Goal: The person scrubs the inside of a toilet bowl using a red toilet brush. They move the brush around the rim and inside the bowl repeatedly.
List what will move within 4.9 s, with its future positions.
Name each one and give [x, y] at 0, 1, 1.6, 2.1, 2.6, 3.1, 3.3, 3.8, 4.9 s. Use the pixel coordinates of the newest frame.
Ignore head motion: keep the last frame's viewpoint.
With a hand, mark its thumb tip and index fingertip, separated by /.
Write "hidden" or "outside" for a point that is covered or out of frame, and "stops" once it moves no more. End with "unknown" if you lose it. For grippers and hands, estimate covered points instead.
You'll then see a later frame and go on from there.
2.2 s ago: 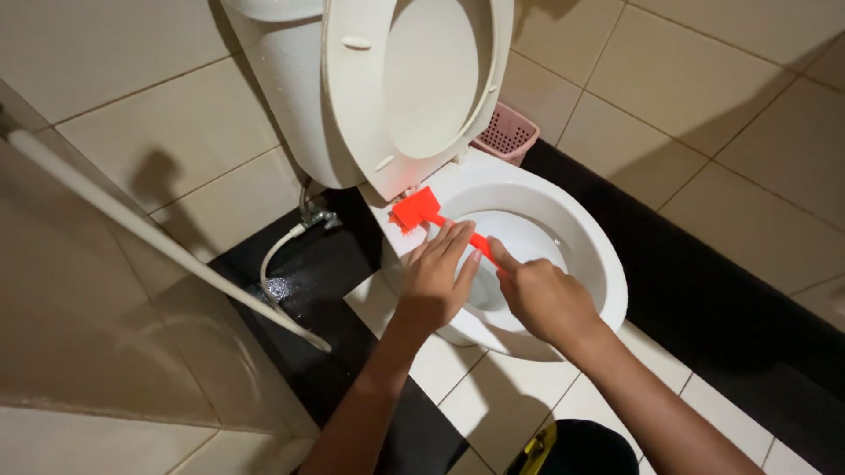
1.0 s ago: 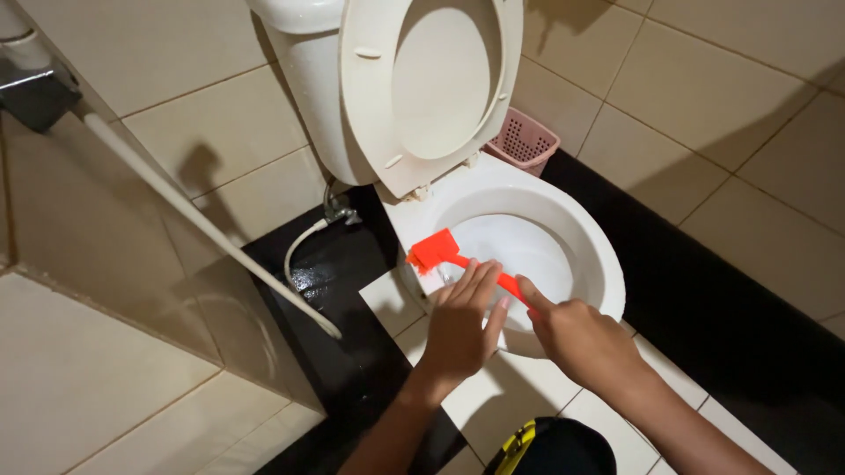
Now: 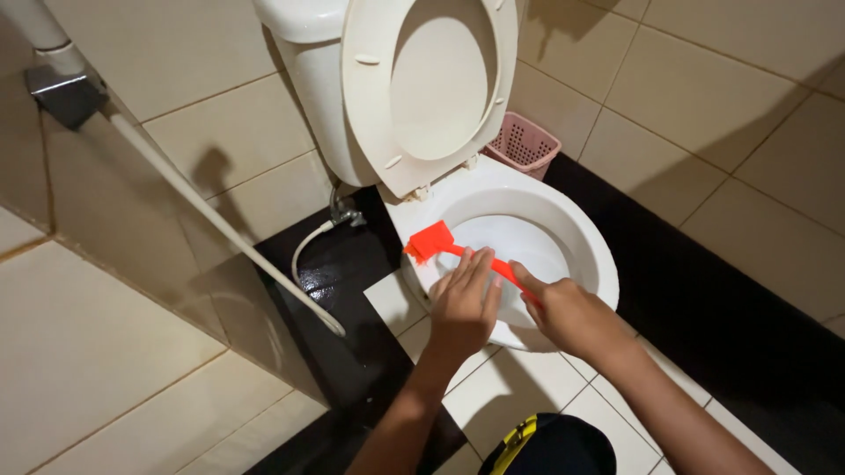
red toilet brush: [458, 249] [484, 295] [610, 321] [651, 297] [633, 265] [622, 246] [617, 227] stops
left hand: [496, 284]/[488, 251] [533, 329]/[519, 289] [684, 387]/[669, 335] [713, 358]/[702, 313] [676, 310]/[670, 280] [665, 285]/[659, 256] [658, 256]/[650, 233] [662, 252]/[648, 232] [683, 238]/[660, 227]
right hand: [525, 302]/[510, 265] [581, 335]/[548, 293] [737, 406]/[708, 347] [739, 394]/[726, 336] [708, 348]/[695, 305] [693, 320]/[679, 277] [688, 294]/[672, 254] [688, 282]/[670, 243] [686, 257]/[669, 226]

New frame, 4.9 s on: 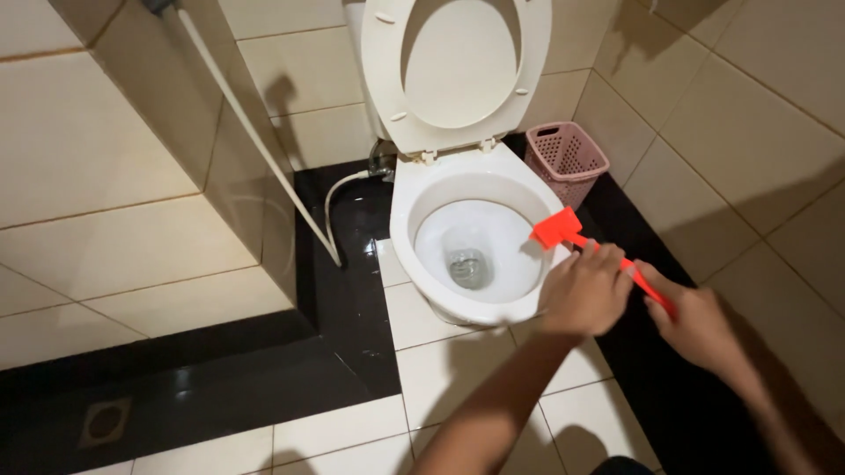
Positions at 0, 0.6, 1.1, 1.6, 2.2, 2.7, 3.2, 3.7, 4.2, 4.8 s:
red toilet brush: [581, 241] [545, 315] [460, 302] [461, 311] [422, 274] [431, 292] [408, 250] [422, 263] [434, 284] [433, 270]
left hand: [629, 272]/[618, 257] [612, 362]/[597, 319] [506, 333]/[497, 306] [507, 350]/[501, 319] [457, 306]/[452, 275] [470, 346]/[464, 298] [441, 287]/[434, 251] [455, 307]/[449, 268] [469, 336]/[462, 290] [469, 316]/[462, 276]
right hand: [647, 303]/[639, 264] [653, 372]/[639, 323] [544, 352]/[521, 310] [548, 371]/[526, 323] [489, 325]/[475, 285] [495, 346]/[487, 310] [452, 298]/[445, 266] [476, 316]/[469, 287] [497, 341]/[489, 304] [490, 322]/[487, 290]

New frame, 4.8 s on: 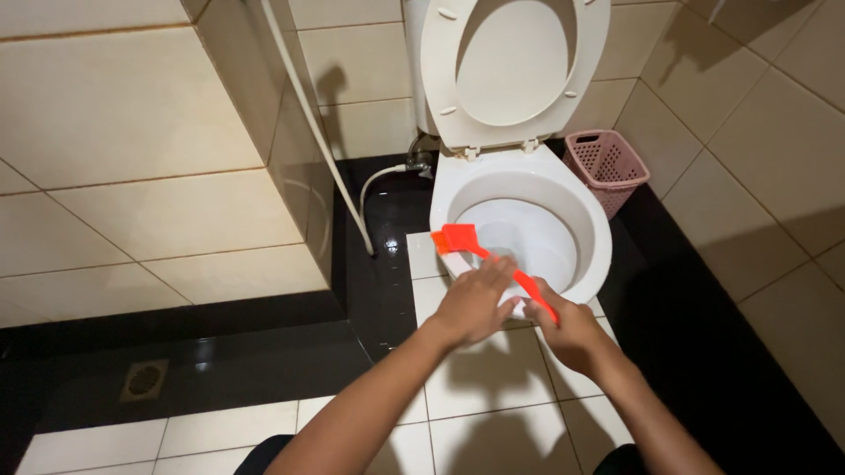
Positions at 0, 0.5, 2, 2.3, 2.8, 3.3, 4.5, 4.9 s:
red toilet brush: [483, 253] [489, 251] [490, 258] [482, 250] [488, 263] [480, 229] [465, 188] [456, 185]
left hand: [516, 300]/[510, 261] [518, 297]/[516, 263] [521, 303]/[517, 267] [508, 292]/[506, 262] [519, 307]/[515, 273] [504, 269]/[505, 245] [492, 227]/[487, 198] [479, 221]/[476, 193]
right hand: [536, 306]/[535, 276] [536, 303]/[531, 286] [537, 305]/[534, 289] [522, 300]/[517, 279] [534, 308]/[535, 291] [517, 277]/[505, 267] [493, 248]/[501, 222] [486, 235]/[493, 213]

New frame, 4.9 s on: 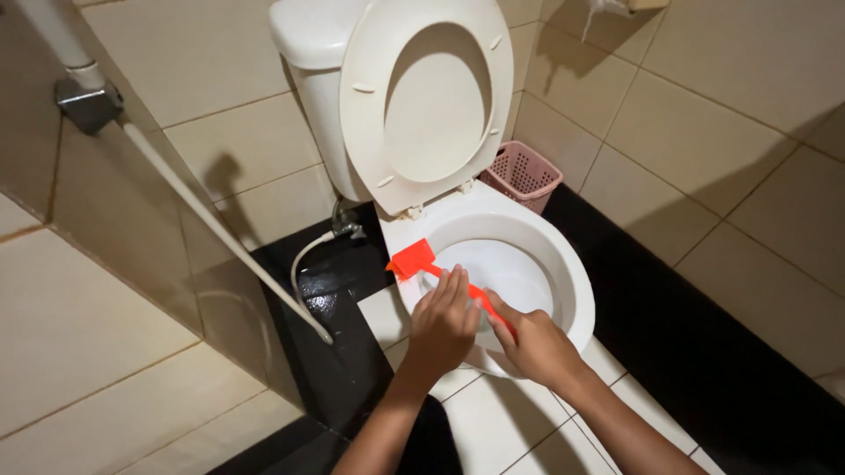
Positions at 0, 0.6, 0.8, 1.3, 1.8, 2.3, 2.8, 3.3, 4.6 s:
red toilet brush: [437, 272] [442, 240] [436, 241] [424, 240] [448, 230] [510, 218] [482, 224] [479, 226] [501, 218]
left hand: [476, 305]/[461, 273] [470, 270]/[464, 245] [462, 273]/[457, 248] [448, 269]/[444, 244] [471, 262]/[470, 238] [532, 247]/[531, 226] [512, 254]/[505, 228] [504, 254]/[500, 229] [522, 246]/[518, 223]
right hand: [492, 321]/[486, 291] [483, 291]/[481, 259] [480, 294]/[476, 263] [461, 293]/[462, 261] [486, 286]/[486, 256] [549, 270]/[551, 244] [532, 272]/[526, 242] [533, 262]/[534, 285] [546, 257]/[553, 277]

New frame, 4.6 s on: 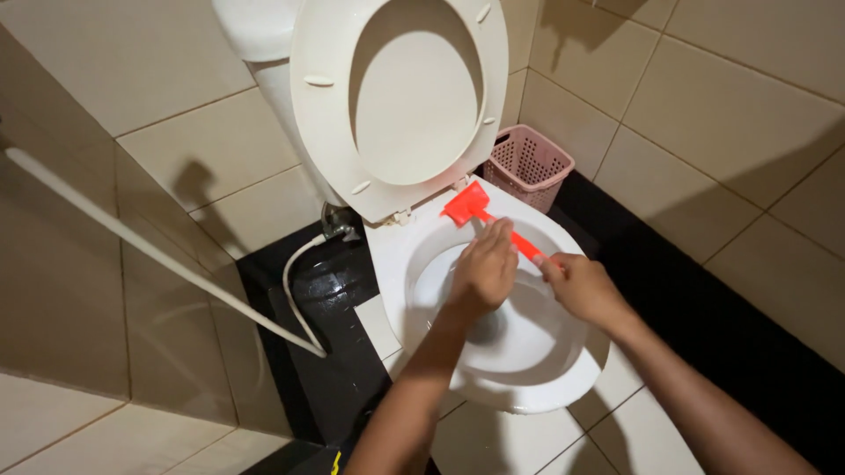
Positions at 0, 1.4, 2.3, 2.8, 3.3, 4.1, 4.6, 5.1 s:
red toilet brush: [487, 218] [510, 216] [505, 228] [546, 231] [506, 225] [569, 251] [540, 225] [473, 210]
left hand: [511, 251]/[507, 224] [534, 250]/[534, 226] [522, 265]/[521, 238] [571, 265]/[569, 239] [527, 256]/[524, 233] [606, 287]/[602, 261] [574, 252]/[569, 231] [502, 233]/[496, 211]
right hand: [539, 261]/[549, 281] [562, 264]/[567, 294] [544, 279]/[554, 304] [598, 277]/[603, 309] [547, 267]/[563, 301] [633, 296]/[656, 338] [599, 259]/[613, 300] [521, 235]/[531, 271]

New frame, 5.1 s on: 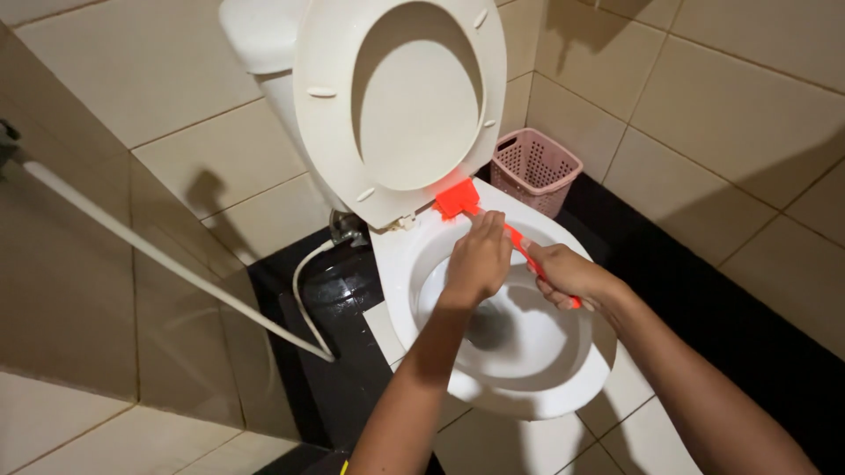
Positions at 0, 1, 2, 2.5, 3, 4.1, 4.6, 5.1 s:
red toilet brush: [477, 214] [444, 228] [442, 235] [489, 210] [488, 203] [469, 229] [487, 222] [493, 221]
left hand: [506, 237]/[500, 215] [477, 254]/[471, 232] [474, 264]/[471, 242] [518, 236]/[513, 225] [516, 231]/[509, 212] [504, 256]/[495, 240] [523, 251]/[516, 235] [529, 249]/[521, 236]
right hand: [525, 239]/[536, 275] [494, 256]/[513, 292] [497, 269]/[513, 305] [536, 244]/[540, 280] [528, 233]/[535, 273] [521, 262]/[532, 302] [540, 255]/[556, 298] [544, 256]/[555, 300]

